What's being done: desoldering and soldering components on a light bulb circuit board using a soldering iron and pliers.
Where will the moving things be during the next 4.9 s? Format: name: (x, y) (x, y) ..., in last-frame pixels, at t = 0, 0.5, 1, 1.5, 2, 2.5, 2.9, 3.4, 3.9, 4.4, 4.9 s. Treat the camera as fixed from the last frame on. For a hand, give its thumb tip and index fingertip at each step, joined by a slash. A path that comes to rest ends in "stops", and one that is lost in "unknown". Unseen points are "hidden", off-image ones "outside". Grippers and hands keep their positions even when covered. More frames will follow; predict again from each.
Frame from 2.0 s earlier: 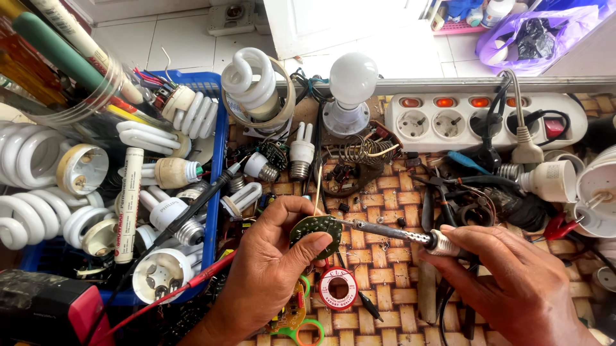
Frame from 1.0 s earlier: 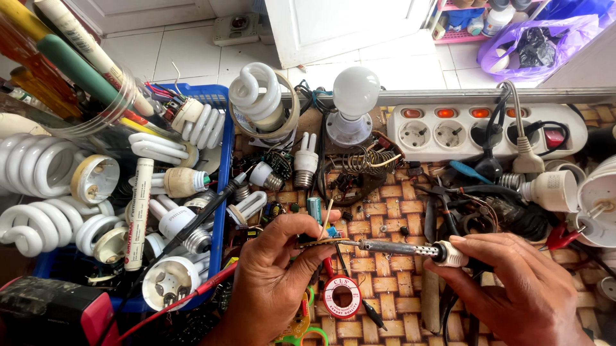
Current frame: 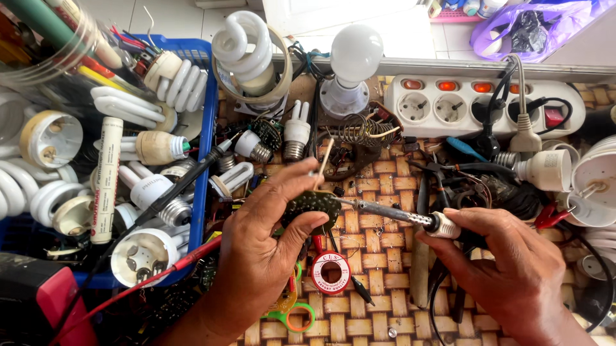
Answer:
round green circuit board: (313, 210) (305, 209) (297, 219) (300, 213) (299, 215) (302, 220) (304, 221) (301, 213) (306, 214) stops
soldering iron: (433, 223) (432, 225) (437, 228) (428, 228) (426, 229) (431, 234) (429, 236) (461, 238) (460, 252) (455, 252) (449, 248)
left hand: (323, 216)/(320, 180) (302, 205)/(309, 173) (337, 239)/(301, 188) (325, 224)/(302, 175) (319, 221)/(307, 183) (318, 229)/(313, 191) (314, 230)/(317, 194) (330, 237)/(320, 182) (314, 236)/(330, 196) (303, 216)/(333, 205) (303, 214)/(333, 203)
right hand: (427, 236)/(455, 217) (426, 239)/(451, 218) (434, 249)/(459, 217) (428, 247)/(449, 219) (426, 245)/(447, 220) (428, 245)/(449, 230) (428, 248)/(443, 230) (455, 254)/(476, 219) (444, 262)/(477, 227) (441, 260)/(473, 227) (439, 258)/(465, 229)

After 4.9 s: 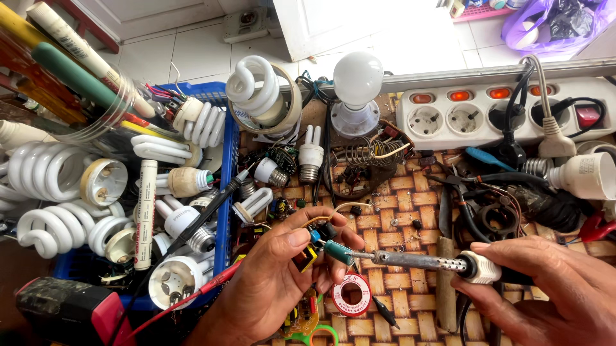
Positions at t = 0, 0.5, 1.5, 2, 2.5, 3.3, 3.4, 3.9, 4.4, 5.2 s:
soldering iron: (465, 265) (465, 265) (458, 255) (448, 250) stops
left hand: (307, 237)/(339, 224) (309, 239)/(337, 224) (338, 254)/(323, 209) (326, 237)/(315, 206) (328, 246)/(319, 208) (329, 252)/(321, 214) (327, 251)/(321, 216) (328, 252)/(323, 215) (328, 251)/(323, 214) (336, 247)/(317, 212)
right hand: (455, 276)/(480, 245) (456, 274)/(480, 245) (455, 264)/(472, 239) (449, 261)/(462, 240) (451, 263)/(463, 240) (449, 265)/(465, 246) (447, 263)/(466, 248) (445, 267)/(464, 244) (451, 267)/(469, 242) (447, 265)/(465, 247)

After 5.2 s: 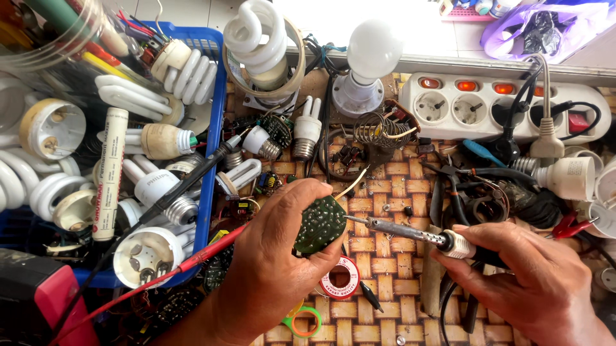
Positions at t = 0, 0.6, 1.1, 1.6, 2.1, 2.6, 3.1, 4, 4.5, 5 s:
round green circuit board: (320, 224) (319, 225) (315, 222) (310, 221) (311, 221) (311, 219) (311, 218) (314, 213) stops
left hand: (336, 229)/(324, 189) (342, 230)/(324, 191) (341, 227)/(318, 189) (336, 223)/(313, 188) (333, 220)/(314, 190) (332, 222)/(317, 188) (332, 221)/(315, 187) (333, 222)/(315, 179) (323, 226)/(321, 176) (316, 225)/(320, 172)
right hand: (441, 253)/(461, 237) (445, 256)/(466, 237) (441, 254)/(467, 234) (442, 250)/(475, 233) (434, 253)/(465, 234) (432, 254)/(465, 235) (433, 254)/(466, 235) (441, 249)/(469, 234) (438, 251)/(461, 233) (439, 251)/(463, 233)

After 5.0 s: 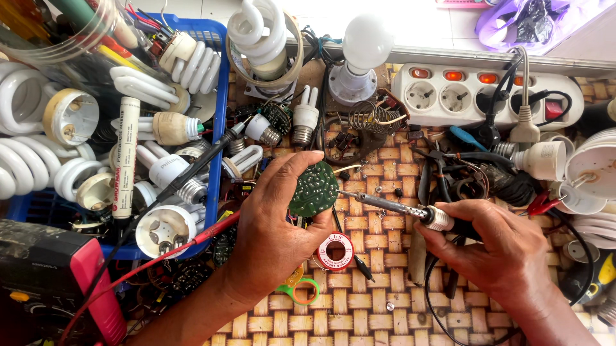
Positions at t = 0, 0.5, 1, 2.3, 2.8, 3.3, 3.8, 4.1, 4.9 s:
round green circuit board: (312, 188) (321, 196) (343, 225) (304, 183) (307, 185) stops
soldering iron: (428, 216) (440, 211) (405, 192) (437, 208) (429, 202) (425, 204) stops
left hand: (314, 204)/(318, 155) (326, 210)/(329, 163) (360, 246)/(357, 196) (317, 194)/(305, 152) (315, 194)/(309, 152) (313, 197)/(314, 154) stops
right hand: (424, 227)/(446, 211) (432, 227)/(450, 210) (385, 210)/(399, 197) (431, 221)/(439, 188) (426, 212)/(432, 191) (421, 214)/(428, 192) (421, 216)/(429, 197) stops

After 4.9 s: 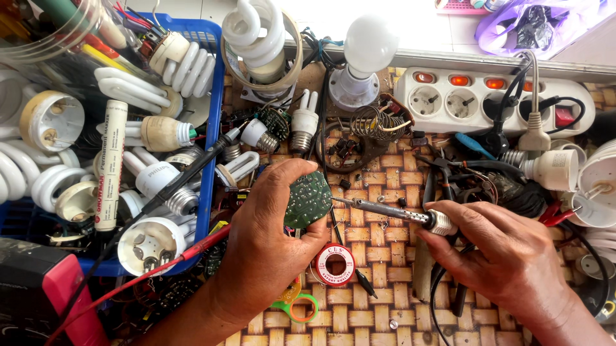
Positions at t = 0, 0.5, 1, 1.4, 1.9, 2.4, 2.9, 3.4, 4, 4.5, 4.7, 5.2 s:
soldering iron: (430, 220) (431, 220) (430, 221) (431, 220) (432, 220) (432, 221) (433, 221) (434, 220) (436, 222) (436, 225) (445, 220) (440, 222)
left hand: (309, 208)/(310, 166) (309, 208)/(310, 167) (316, 205)/(311, 169) (319, 207)/(313, 169) (321, 208)/(313, 169) (323, 207)/(311, 169) (324, 203)/(314, 171) (322, 206)/(310, 169) (325, 205)/(315, 175) (320, 200)/(307, 171) (322, 197)/(304, 165) (329, 213)/(312, 169)
right hand: (426, 231)/(435, 210) (426, 231)/(437, 210) (425, 233)/(443, 210) (423, 234)/(444, 210) (425, 236)/(443, 209) (425, 234)/(444, 211) (423, 232)/(447, 212) (424, 230)/(449, 211) (432, 239)/(449, 210) (430, 244)/(449, 210) (434, 233)/(455, 206) (426, 232)/(449, 209)

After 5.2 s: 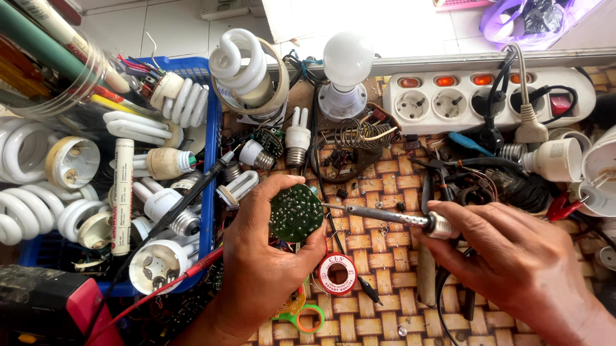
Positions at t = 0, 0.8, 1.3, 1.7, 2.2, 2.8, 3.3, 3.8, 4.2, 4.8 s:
round green circuit board: (295, 213) (292, 223) (293, 226) (304, 225) (290, 213) (295, 214) stops
soldering iron: (430, 223) (466, 205) (445, 215) (443, 220) (441, 224) (429, 224) (427, 222) (426, 221) (430, 215) (426, 225)
left hand: (319, 223)/(296, 183) (279, 218)/(313, 205) (278, 208)/(322, 217) (291, 221)/(323, 212) (321, 225)/(294, 176) (322, 220)/(293, 183) (325, 216)/(294, 187) stops
right hand: (419, 234)/(437, 209) (452, 222)/(467, 183) (443, 231)/(446, 192) (437, 233)/(444, 200) (436, 237)/(441, 203) (425, 235)/(428, 206) (422, 232)/(428, 211) (420, 234)/(429, 207) (422, 230)/(435, 207) (422, 238)/(430, 210)

